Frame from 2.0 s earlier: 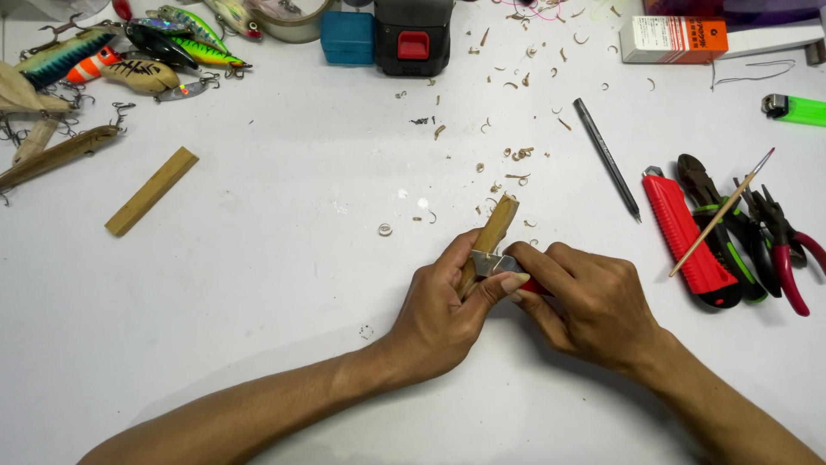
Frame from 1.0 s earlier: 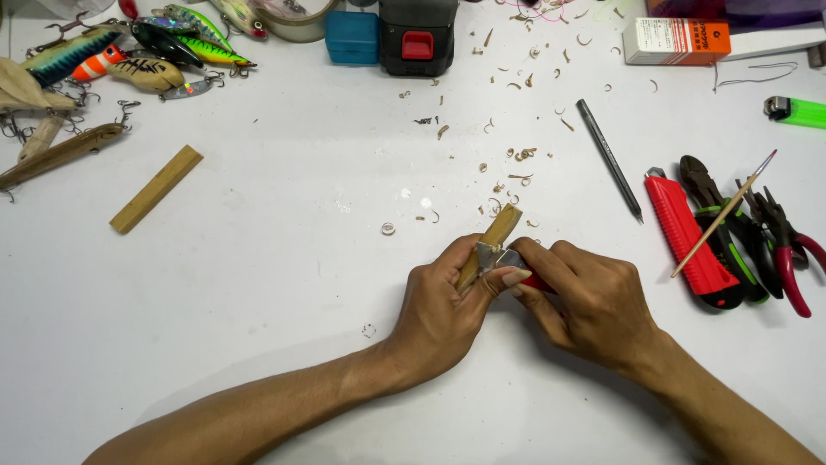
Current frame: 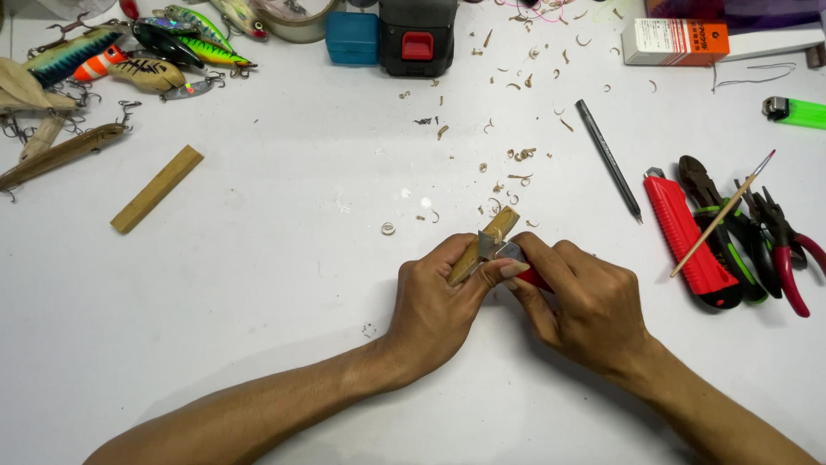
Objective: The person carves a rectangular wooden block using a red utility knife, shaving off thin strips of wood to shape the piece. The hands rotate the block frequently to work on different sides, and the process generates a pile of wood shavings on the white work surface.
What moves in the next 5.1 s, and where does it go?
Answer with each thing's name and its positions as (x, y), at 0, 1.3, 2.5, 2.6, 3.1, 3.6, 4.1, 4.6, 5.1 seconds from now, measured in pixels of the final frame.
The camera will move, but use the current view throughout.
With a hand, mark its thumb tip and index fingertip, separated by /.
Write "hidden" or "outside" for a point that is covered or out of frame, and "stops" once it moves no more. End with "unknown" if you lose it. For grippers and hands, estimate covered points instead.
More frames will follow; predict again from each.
whittled wooden block: (484, 245) (489, 253) (480, 262) (478, 264) (479, 261) (465, 258) (449, 217) (453, 208) (472, 211)
red utility knife with exposed blade: (534, 276) (541, 277) (539, 279) (538, 280) (552, 270) (583, 248) (573, 255) (571, 262) (583, 259)
left hand: (512, 262)/(495, 274) (513, 272)/(503, 265) (503, 279)/(508, 248) (504, 277)/(506, 248) (514, 274)/(500, 270) (413, 187)/(519, 249) (470, 200)/(454, 225) (456, 184)/(478, 188) (452, 202)/(480, 200)
right hand: (517, 272)/(519, 248) (523, 280)/(520, 242) (520, 284)/(518, 247) (518, 284)/(516, 248) (531, 274)/(527, 240) (555, 257)/(572, 216) (549, 267)/(560, 230) (545, 276)/(557, 234) (554, 274)/(567, 231)

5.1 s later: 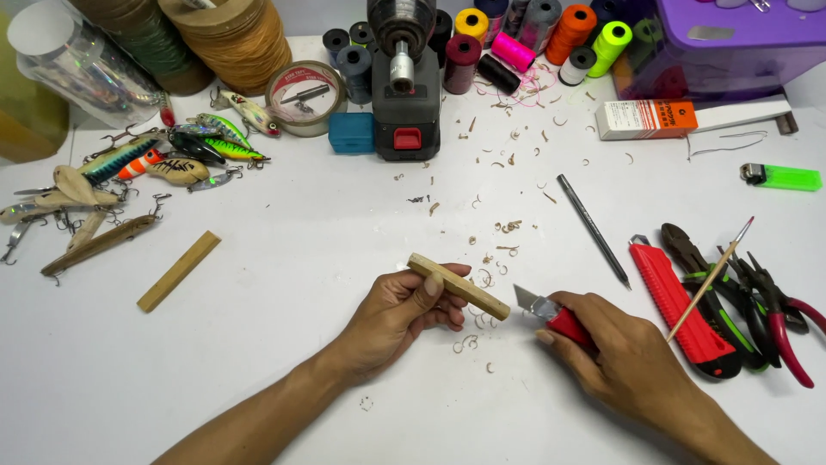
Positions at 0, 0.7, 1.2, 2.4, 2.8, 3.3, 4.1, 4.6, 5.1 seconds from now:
whittled wooden block: (460, 287) (466, 294) (463, 303) (450, 303) (439, 299) (445, 296) stops
red utility knife with exposed blade: (572, 328) (598, 338) (590, 331) (572, 335) (546, 336) (522, 322) (517, 328) stops
left hand: (438, 281)/(468, 274) (448, 300)/(473, 286) (445, 297)/(473, 298) (444, 279)/(461, 299) (438, 275)/(455, 294) (468, 353)/(472, 282) (472, 339)/(469, 277) (472, 328)/(482, 290) (471, 324)/(479, 282)
right hand: (545, 344)/(555, 301) (584, 301)/(545, 318) (567, 316)/(543, 327) (550, 335)/(528, 335) (521, 349)/(522, 315) (482, 332)/(503, 305) (485, 339)/(487, 297) stops

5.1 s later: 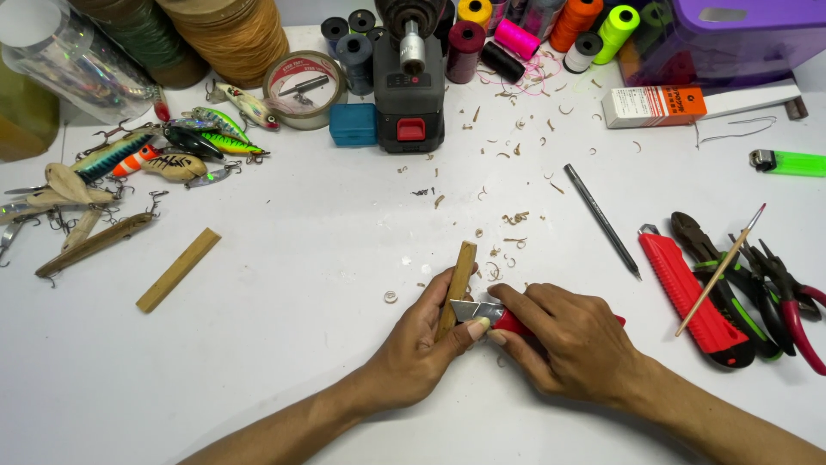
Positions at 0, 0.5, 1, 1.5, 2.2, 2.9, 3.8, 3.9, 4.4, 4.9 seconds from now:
red utility knife with exposed blade: (527, 320) (526, 318) (525, 315) (528, 315) (534, 315) (534, 317) (533, 318) (535, 315) (555, 305) (536, 314)
left hand: (483, 318)/(489, 275) (480, 316)/(487, 280) (480, 313)/(482, 282) (483, 311)/(483, 295) (486, 308)/(467, 331) (489, 313)/(463, 319) (488, 305)/(450, 323) (490, 305)/(451, 325) (427, 314)/(470, 287) (511, 385)/(463, 322)
right hand: (499, 333)/(494, 288) (497, 331)/(496, 287) (495, 325)/(497, 283) (500, 323)/(500, 280) (500, 321)/(506, 280) (503, 324)/(509, 285) (503, 320)/(513, 285) (508, 317)/(515, 280) (529, 308)/(530, 280) (504, 323)/(511, 291)

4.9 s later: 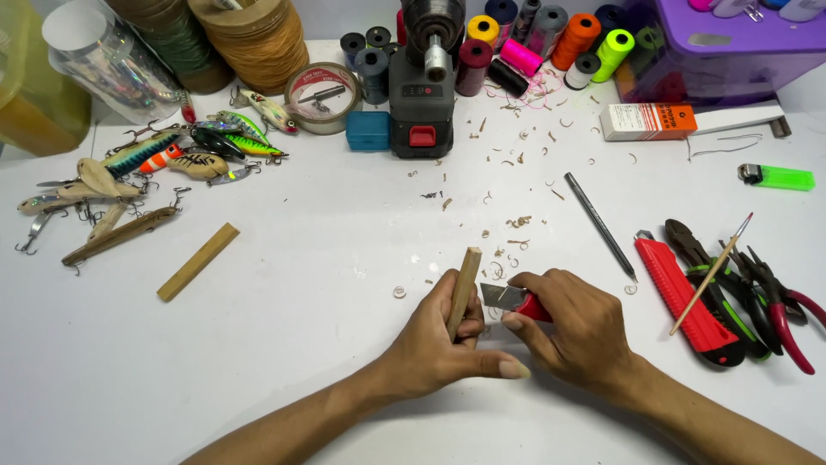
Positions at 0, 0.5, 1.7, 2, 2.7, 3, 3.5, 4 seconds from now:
left hand: (516, 371)/(470, 314) (520, 358)/(481, 296) (502, 328)/(497, 284) (501, 328)/(499, 281) (504, 326)/(502, 293) (496, 320)/(490, 295) (498, 315)/(486, 314) (503, 301)/(495, 314)
right hand: (509, 315)/(515, 286) (497, 328)/(512, 302) (503, 333)/(501, 286) (505, 330)/(502, 288) (508, 330)/(504, 288) (504, 323)/(504, 288) (504, 317)/(506, 286) (509, 304)/(512, 274)

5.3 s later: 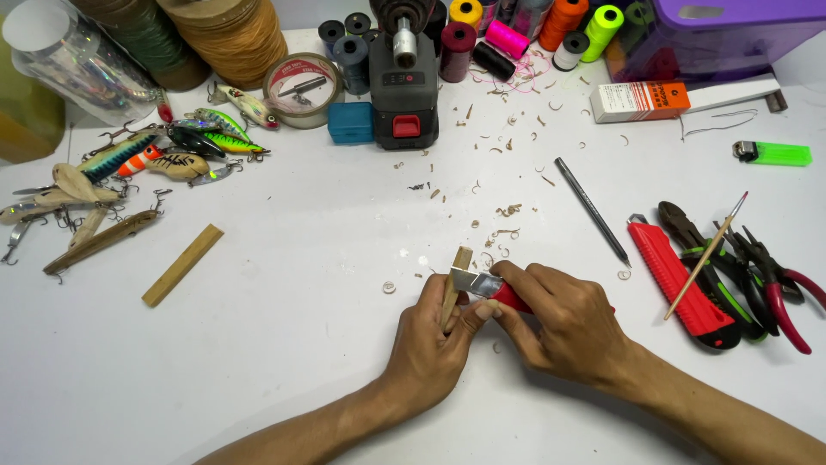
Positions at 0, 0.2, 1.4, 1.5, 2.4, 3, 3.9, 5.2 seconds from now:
red utility knife with exposed blade: (520, 300) (520, 293) (518, 306) (518, 306) (520, 304) (522, 302) (524, 302) (532, 280)
left hand: (489, 301)/(477, 295) (494, 299)/(467, 312) (490, 315)/(479, 293) (492, 316)/(476, 293) (494, 317)/(473, 299) (489, 310)/(473, 298) (494, 309)/(477, 289) (376, 240)/(471, 291)
right hand: (496, 305)/(498, 268) (499, 297)/(500, 264) (493, 315)/(486, 279) (493, 314)/(486, 281) (492, 316)/(491, 280) (488, 312)/(496, 278) (493, 309)/(499, 276) (503, 280)/(510, 251)

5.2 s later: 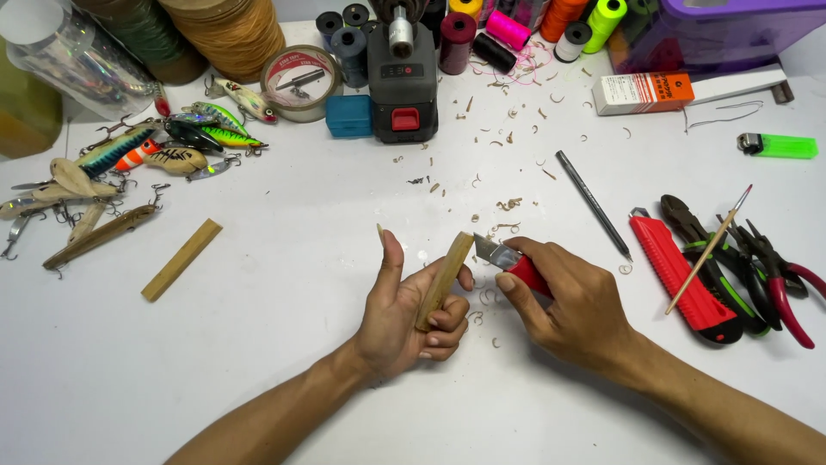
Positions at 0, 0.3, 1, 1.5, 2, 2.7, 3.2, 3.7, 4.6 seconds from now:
whittled wooden block: (444, 282) (444, 278) (511, 248) (524, 247) (514, 264) (520, 313) (492, 317) (469, 326) (475, 319)
red utility knife with exposed blade: (532, 275) (532, 276) (617, 243) (653, 247) (635, 276) (626, 306) (578, 319) (549, 318) (546, 329)
left hand: (374, 235)/(470, 286) (371, 234)/(473, 282) (359, 206)/(458, 243) (368, 205)/(445, 250) (412, 226)/(446, 258) (531, 331)/(537, 311) (504, 323)/(506, 304) (478, 328)/(492, 311) (496, 324)/(475, 344)
right hand: (502, 274)/(509, 245) (501, 274)/(509, 245) (567, 225)/(556, 242) (597, 232)/(576, 244) (579, 274)/(556, 249) (575, 307)/(554, 269) (547, 322)/(544, 299) (511, 322)/(519, 291) (508, 326)/(519, 299)

